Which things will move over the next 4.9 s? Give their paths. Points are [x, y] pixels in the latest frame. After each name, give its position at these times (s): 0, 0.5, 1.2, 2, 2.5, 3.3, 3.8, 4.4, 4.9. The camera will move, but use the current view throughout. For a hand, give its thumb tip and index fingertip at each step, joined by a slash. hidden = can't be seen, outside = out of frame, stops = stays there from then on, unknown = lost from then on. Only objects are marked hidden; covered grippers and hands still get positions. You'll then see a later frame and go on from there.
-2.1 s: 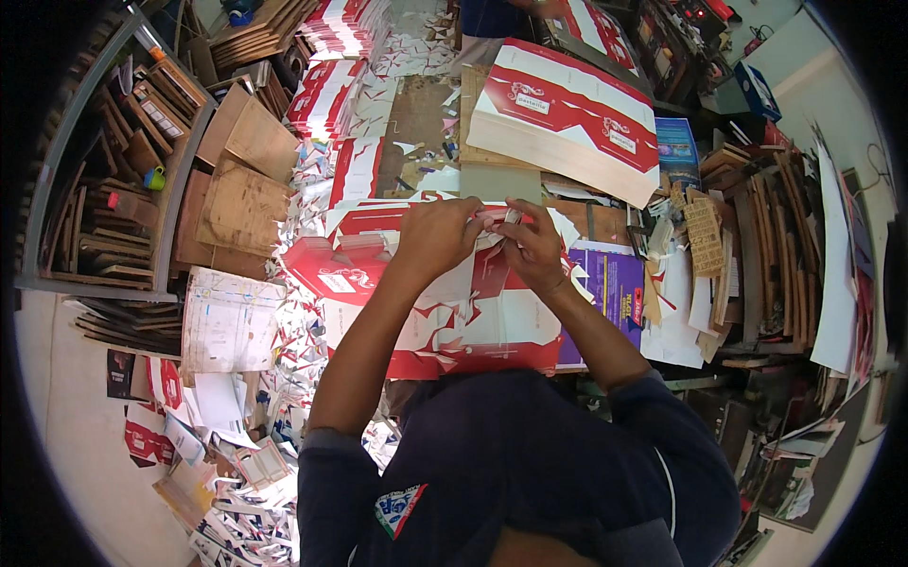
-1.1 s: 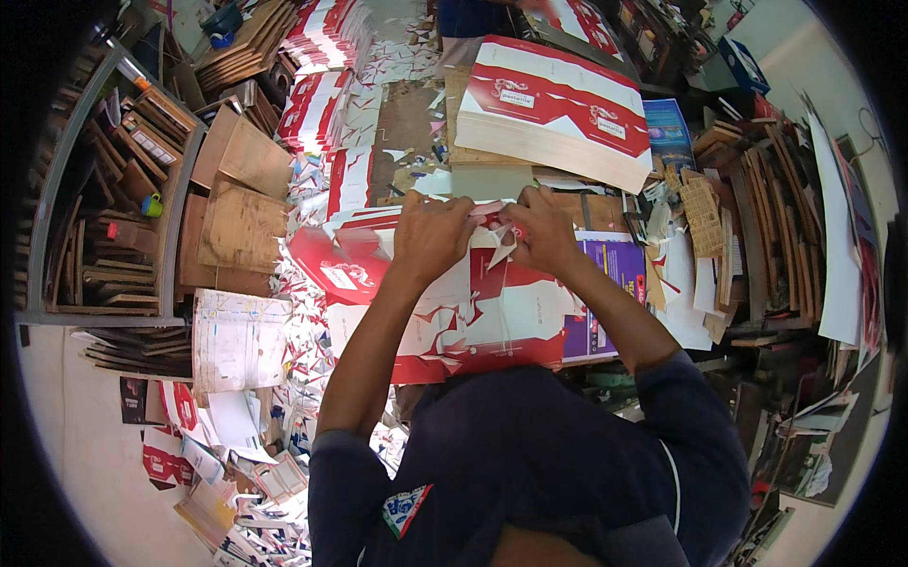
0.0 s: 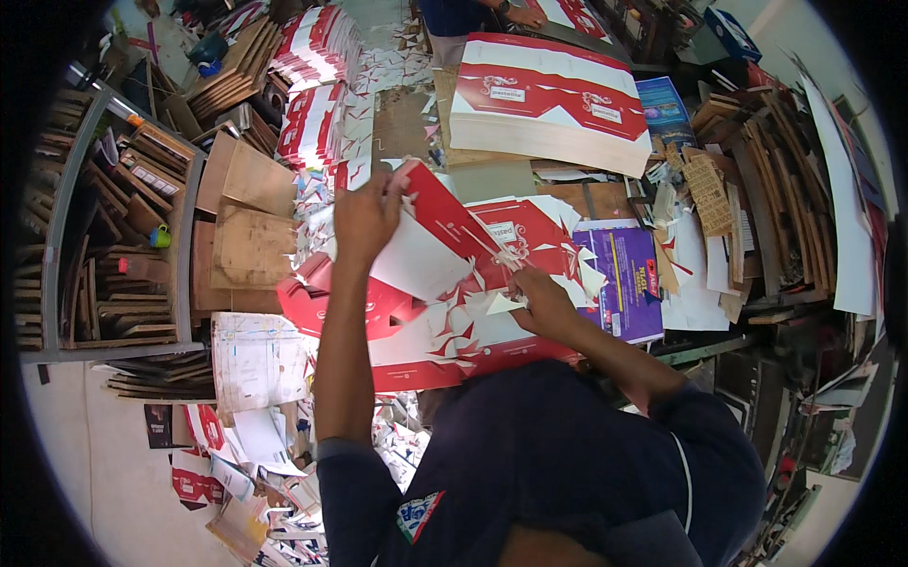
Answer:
stack of red and white carton blanks: [404, 262] [425, 276] [403, 305] [412, 298] [397, 297] [370, 318] [407, 291] [338, 301] [346, 318]
left hand: [403, 182]/[391, 186] [446, 202]/[427, 209] [469, 268]/[455, 208] [460, 227]/[444, 212] [459, 186]/[438, 210] [478, 224]/[459, 213] [419, 245]/[408, 233] [229, 385]/[224, 378] [271, 386]/[266, 360]
right hand: [513, 310]/[514, 288] [439, 240]/[469, 246] [461, 233]/[473, 237] [461, 224]/[478, 228] [460, 224]/[463, 214] [341, 258]/[353, 239] [548, 179]/[541, 193] [470, 172]/[462, 180] [371, 155]/[360, 148]

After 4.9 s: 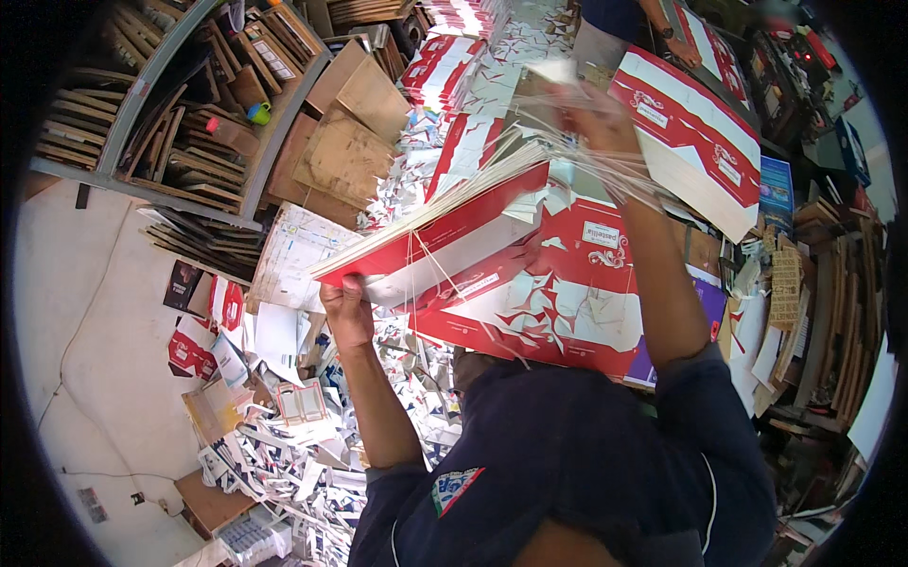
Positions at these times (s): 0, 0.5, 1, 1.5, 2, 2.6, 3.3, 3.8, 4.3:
stack of red and white carton blanks: [454, 248] [437, 262] [452, 260] [486, 248] [497, 259] [462, 259] [503, 233] [506, 217] [509, 226]
left hand: [348, 282]/[350, 255] [397, 295]/[363, 276] [430, 251]/[404, 225] [480, 264]/[471, 214] [496, 261]/[489, 222] [407, 297]/[388, 246] [417, 249]/[397, 243] [574, 227]/[562, 189] [573, 223]/[559, 212]
right hand: [561, 109]/[543, 99] [492, 239]/[514, 173] [563, 243]/[585, 170] [524, 230]/[519, 230] [546, 227]/[539, 208] [531, 261]/[533, 237] [567, 233]/[577, 209] [572, 236]/[580, 207] [609, 197]/[597, 202]

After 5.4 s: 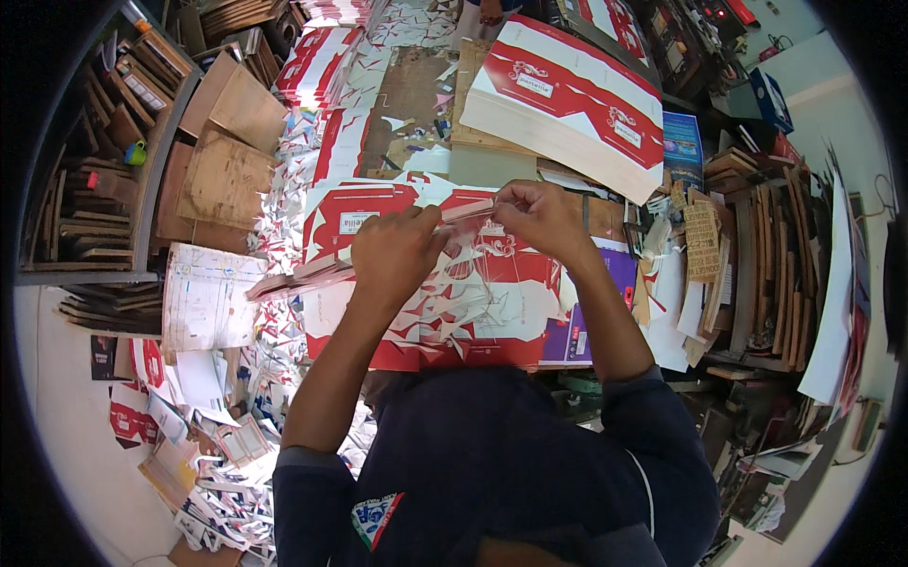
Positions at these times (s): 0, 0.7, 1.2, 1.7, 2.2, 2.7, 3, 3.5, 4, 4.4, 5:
stack of red and white carton blanks: [372, 255] [366, 265] [370, 261] [359, 247] [370, 283] [340, 313] [322, 332] [337, 370] [322, 377] [332, 390] [325, 410]
left hand: [443, 236]/[430, 219] [450, 246]/[436, 238] [455, 248]/[445, 240] [440, 229]/[416, 211] [359, 228]/[337, 217] [300, 268]/[284, 248] [263, 299]/[244, 285] [265, 345]/[246, 319] [265, 364]/[246, 346] [270, 367]/[253, 348] [286, 383]/[267, 348]
right hand: [501, 207]/[494, 210] [495, 202]/[508, 210] [503, 208]/[511, 214] [473, 235]/[465, 216] [449, 241]/[437, 239] [420, 241]/[404, 249] [362, 291]/[364, 283] [362, 327]/[348, 330] [360, 347]/[358, 344] [364, 359]/[367, 349] [382, 411]/[395, 392]

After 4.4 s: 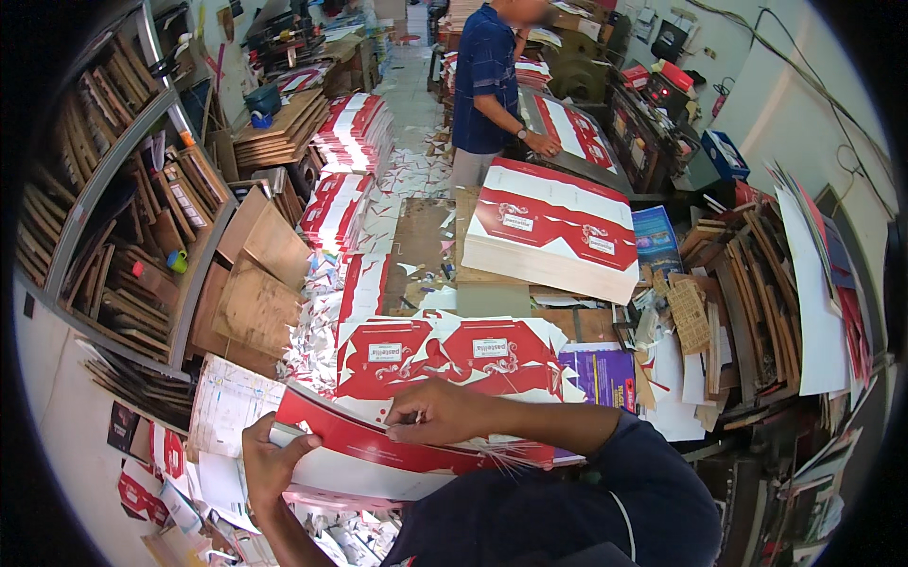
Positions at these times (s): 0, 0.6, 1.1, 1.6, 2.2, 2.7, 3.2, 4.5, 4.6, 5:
stack of red and white carton blanks: [369, 461] [362, 473] [372, 465] [379, 471] [382, 469] [381, 457] [378, 461] [362, 507] [357, 510] [337, 469]
left hand: [320, 440]/[305, 427] [333, 451]/[318, 427] [347, 441]/[337, 412] [356, 440]/[345, 416] [357, 438]/[342, 428] [350, 430]/[340, 420] [354, 431]/[342, 419] [338, 498]/[324, 483] [330, 499]/[316, 486] [301, 457]/[288, 452]
right hand: [395, 435]/[397, 431] [409, 470]/[419, 461] [424, 459]/[429, 454] [431, 457]/[438, 454] [426, 439]/[428, 444] [420, 434]/[419, 437] [425, 429]/[428, 428] [210, 373]/[210, 341] [236, 397]/[230, 360] [400, 442]/[371, 415]

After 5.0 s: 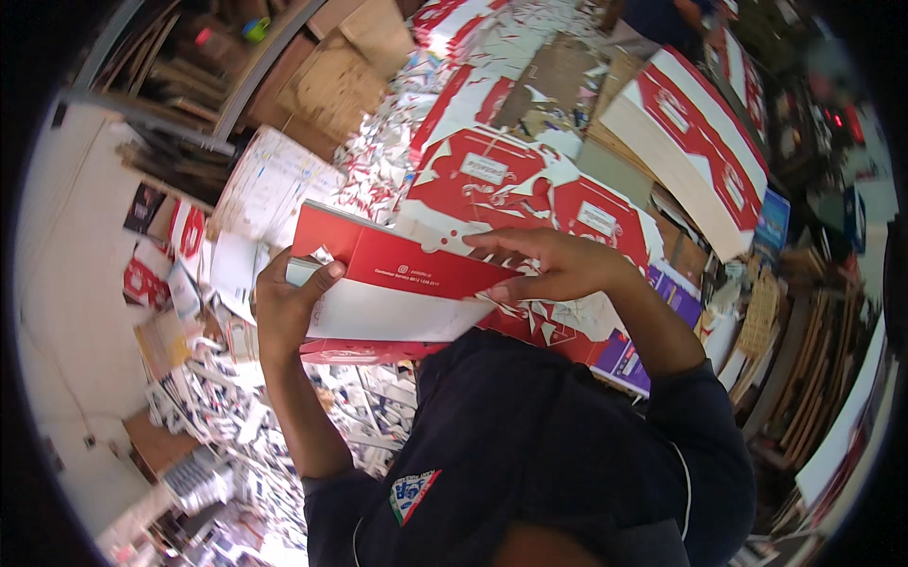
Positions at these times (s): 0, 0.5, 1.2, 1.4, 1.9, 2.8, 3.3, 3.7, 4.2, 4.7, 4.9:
stack of red and white carton blanks: [390, 295] [553, 226] [569, 231] [575, 192] [591, 217] [662, 250] [725, 373] [704, 329] [572, 175] [574, 155] [594, 164]
tan patterned cardboard piece: [756, 303] [756, 303] [756, 303] [756, 303] [756, 303] [756, 303] [756, 303] [756, 303] [756, 303] [766, 316] [775, 312]
left hand: [348, 267]/[331, 254] [640, 250]/[640, 232] [443, 227]/[419, 184] [468, 170]/[444, 159] [500, 123]/[486, 114] [517, 165]/[504, 137] [735, 329]/[746, 293] [660, 275]/[669, 236] [378, 151]/[331, 127] [413, 136]/[383, 98] [434, 121]/[409, 62]
right hand: [495, 290]/[464, 239] [607, 253]/[619, 228] [595, 246]/[621, 222] [606, 232]/[623, 221] [618, 263]/[610, 254] [623, 288]/[633, 281] [636, 403]/[639, 398] [620, 355]/[630, 350] [697, 279]/[698, 286] [754, 302]/[758, 311] [762, 297]/[769, 304]

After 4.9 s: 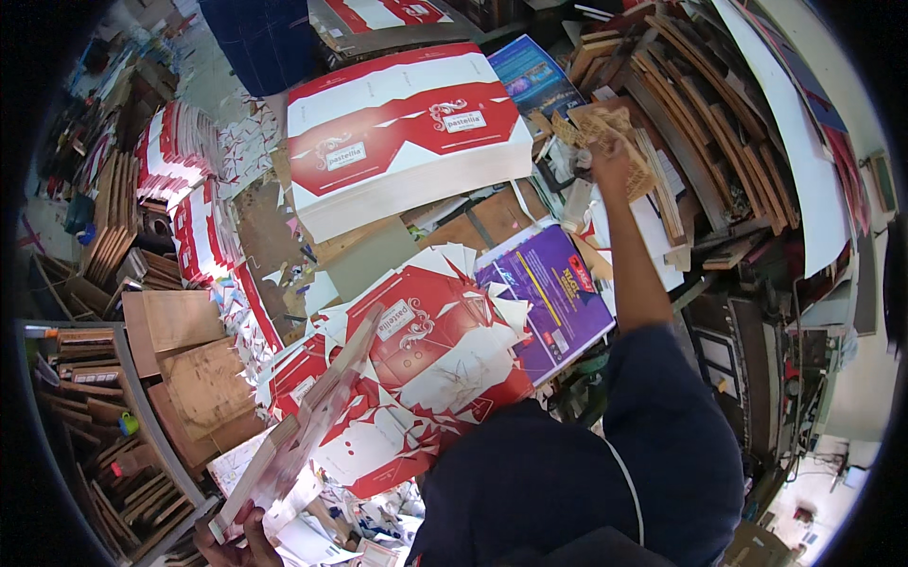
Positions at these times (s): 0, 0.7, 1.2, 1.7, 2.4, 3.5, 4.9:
stack of red and white carton blanks: [298, 425] [447, 411] [604, 327] [560, 305] [555, 297] [513, 351] hidden
stack of red and white carton blanks: [348, 422] [348, 422] [348, 422] [348, 422] [349, 423] [345, 424] outside
left hand: [242, 511]/[202, 510] [326, 417]/[307, 405] [557, 265]/[544, 223] [402, 321]/[376, 295] [336, 460]/[308, 469] [342, 451]/[331, 453] outside
right hand: [589, 147]/[602, 138] [474, 364]/[476, 340] [601, 353]/[604, 342] [586, 333]/[589, 332] [585, 312]/[603, 304] [358, 395]/[370, 386] [331, 507]/[330, 500]

